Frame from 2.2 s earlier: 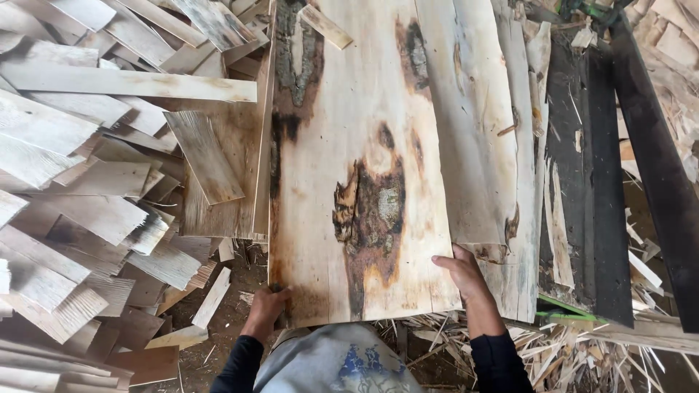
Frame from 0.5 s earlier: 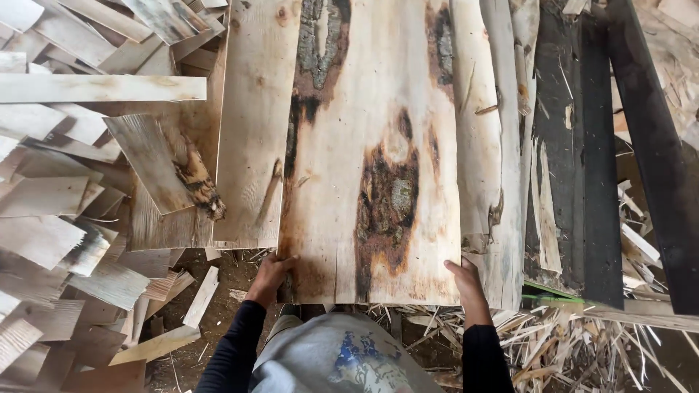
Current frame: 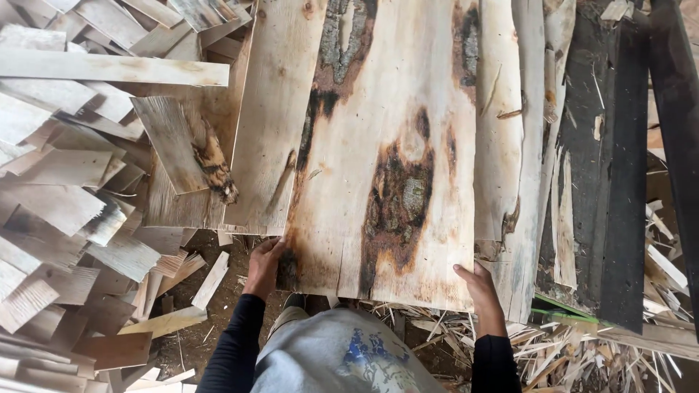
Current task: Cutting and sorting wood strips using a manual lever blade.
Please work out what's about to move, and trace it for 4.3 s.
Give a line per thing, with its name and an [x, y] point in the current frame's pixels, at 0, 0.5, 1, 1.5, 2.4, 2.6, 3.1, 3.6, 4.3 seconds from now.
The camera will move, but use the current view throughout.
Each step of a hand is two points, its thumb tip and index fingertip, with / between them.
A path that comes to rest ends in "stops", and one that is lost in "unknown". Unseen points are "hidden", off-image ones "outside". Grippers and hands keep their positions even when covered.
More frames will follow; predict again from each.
pale veneer sheet with dark bark patches: [391, 136] [387, 148] [462, 158] [433, 139] stops
large yellowish split veneer sheet: [273, 115] [273, 115] [273, 115] [273, 115] [273, 115] [273, 115] [244, 103] [270, 66] [356, 68]
left hand: [281, 239]/[284, 238] [310, 268]/[310, 267] [341, 260]/[340, 263] [280, 261]/[282, 267] [191, 208]/[189, 214] [189, 211]/[189, 214] [210, 219]/[208, 213] [275, 234]/[268, 223] [408, 229]/[441, 248]
right hand: [455, 266]/[460, 260] [456, 268]/[465, 257] [534, 300]/[538, 281] [455, 269]/[460, 256] [331, 254]/[330, 240] [251, 222]/[259, 206] [215, 200]/[237, 179] [271, 161]/[284, 171] [336, 149]/[339, 154]

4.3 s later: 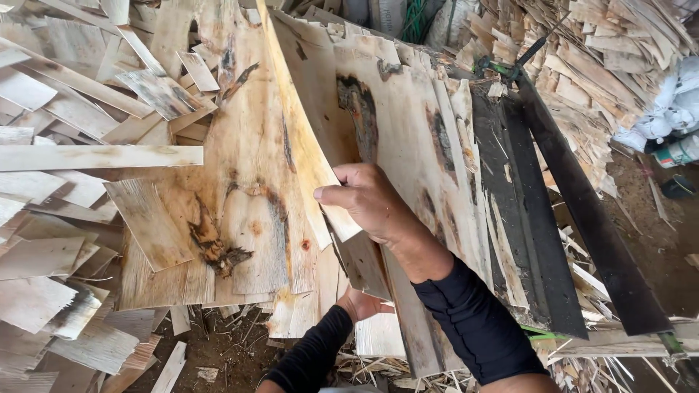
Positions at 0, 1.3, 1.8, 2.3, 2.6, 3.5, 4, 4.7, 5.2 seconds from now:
large yellowish split veneer sheet: [322, 131] [284, 141] [267, 153] [363, 143] [421, 136] [373, 167] [366, 159] [378, 164] [368, 171]
left hand: [365, 258]/[395, 268] [307, 294]/[327, 281] [308, 277]/[327, 268] [300, 191]/[314, 189] [386, 216]/[372, 198] [320, 283]/[297, 255] [285, 307]/[281, 270] [316, 284]/[324, 279] [281, 242]/[291, 229]
right hand: [318, 193]/[318, 197] [182, 218]/[196, 176] [197, 203]/[199, 205] unknown

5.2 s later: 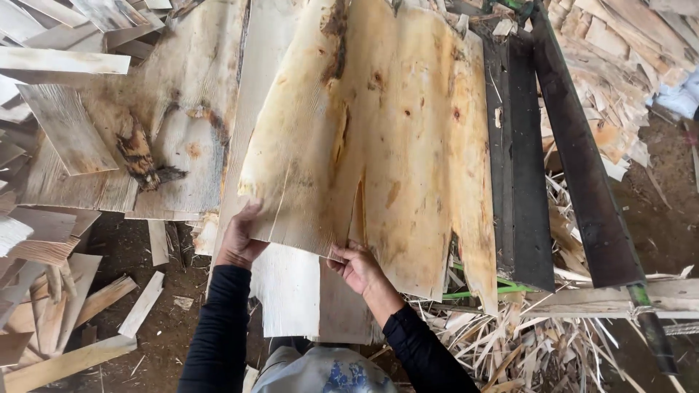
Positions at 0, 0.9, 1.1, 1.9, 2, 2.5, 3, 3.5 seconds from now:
large yellowish split veneer sheet: [371, 136] [366, 128] [362, 135] [424, 116] [411, 125] [394, 152] [396, 133] [398, 143]
left hand: [253, 204]/[270, 191] [243, 234]/[251, 222] [198, 241]/[245, 220] [249, 213]/[246, 200] [256, 221]/[255, 215] [292, 246]/[283, 231] [340, 280]/[321, 282] [369, 275]/[365, 274]
right hand: [339, 247]/[337, 246] [396, 281]/[405, 273] [425, 292]/[436, 294] [471, 265]/[468, 271] [436, 294]/[433, 299] [470, 337]/[464, 335] [462, 293]/[458, 292] [485, 313]/[479, 307]

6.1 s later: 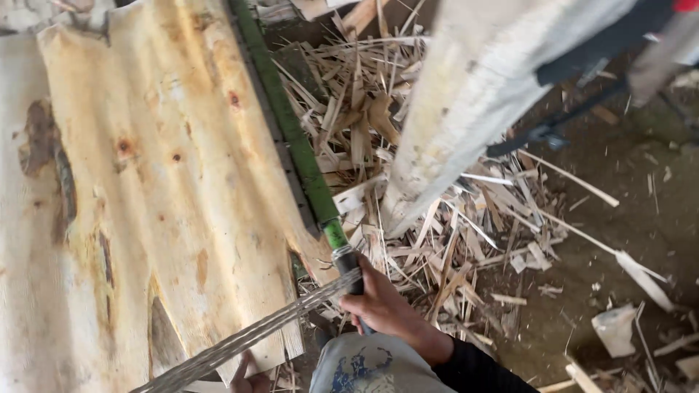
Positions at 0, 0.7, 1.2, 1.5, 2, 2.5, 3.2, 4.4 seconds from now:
large yellowish split veneer sheet: [147, 196] [169, 187] [164, 193] [175, 193] [178, 196] [179, 192] [179, 192] [170, 197]
green lever blade with black handle: [284, 120] [295, 117] [292, 120] [292, 121] [298, 122] [299, 126] [291, 123] [289, 129]
left hand: [238, 371]/[243, 363] [230, 355]/[238, 349] [228, 360]/[236, 351] [236, 361]/[242, 354] [243, 360]/[249, 356] [209, 377]/[218, 367] [246, 364]/[250, 371] [254, 365]/[258, 356]
right hand: [345, 303]/[347, 256] [354, 299]/[354, 250] [356, 294]/[358, 251] [356, 293]/[361, 248] [361, 292]/[367, 247] [363, 288]/[372, 241] [366, 284]/[369, 248] [369, 276]/[371, 254]

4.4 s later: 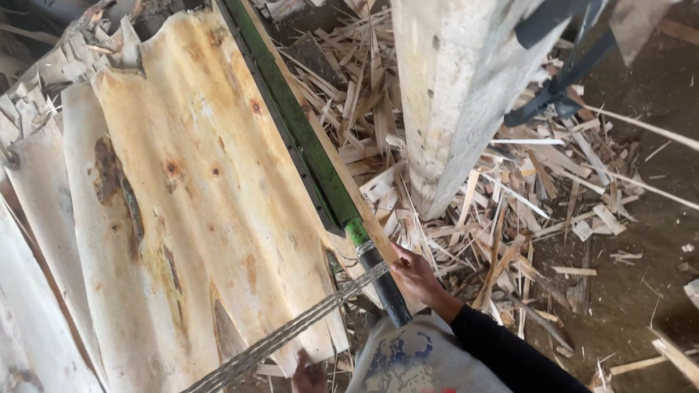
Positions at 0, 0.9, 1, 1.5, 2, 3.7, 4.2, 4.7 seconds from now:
large yellowish split veneer sheet: [197, 207] [186, 209] [187, 208] [191, 244] [189, 266] hidden hidden hidden
green lever blade with black handle: [289, 126] [289, 126] [305, 125] [273, 120] [271, 122] [274, 122] [285, 118] [282, 130]
left hand: [297, 351]/[300, 343] [300, 344]/[300, 354] [288, 343]/[287, 350] [308, 351]/[304, 347] [290, 348]/[294, 344] unknown
right hand: [392, 264]/[393, 241] [396, 252]/[391, 244] [389, 255]/[382, 241] [360, 279]/[364, 240] [355, 281]/[359, 238] [349, 292]/[352, 242] [355, 289]/[359, 236] [353, 291]/[361, 239]

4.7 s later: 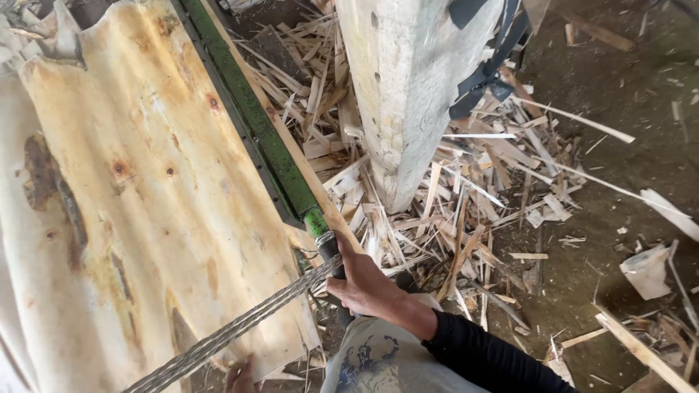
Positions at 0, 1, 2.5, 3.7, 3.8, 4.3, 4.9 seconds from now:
large yellowish split veneer sheet: hidden [150, 217] [176, 250] [135, 269] [135, 272] [152, 248] [130, 270]
green lever blade with black handle: [249, 120] [256, 130] [307, 102] [275, 141] [275, 141] [253, 130] [249, 123]
right hand: [327, 283]/[335, 231] [336, 283]/[347, 231] [389, 259]/[398, 240] [375, 246]/[368, 244] [368, 249]/[360, 247] [320, 297]/[327, 263] [329, 293]/[332, 257]

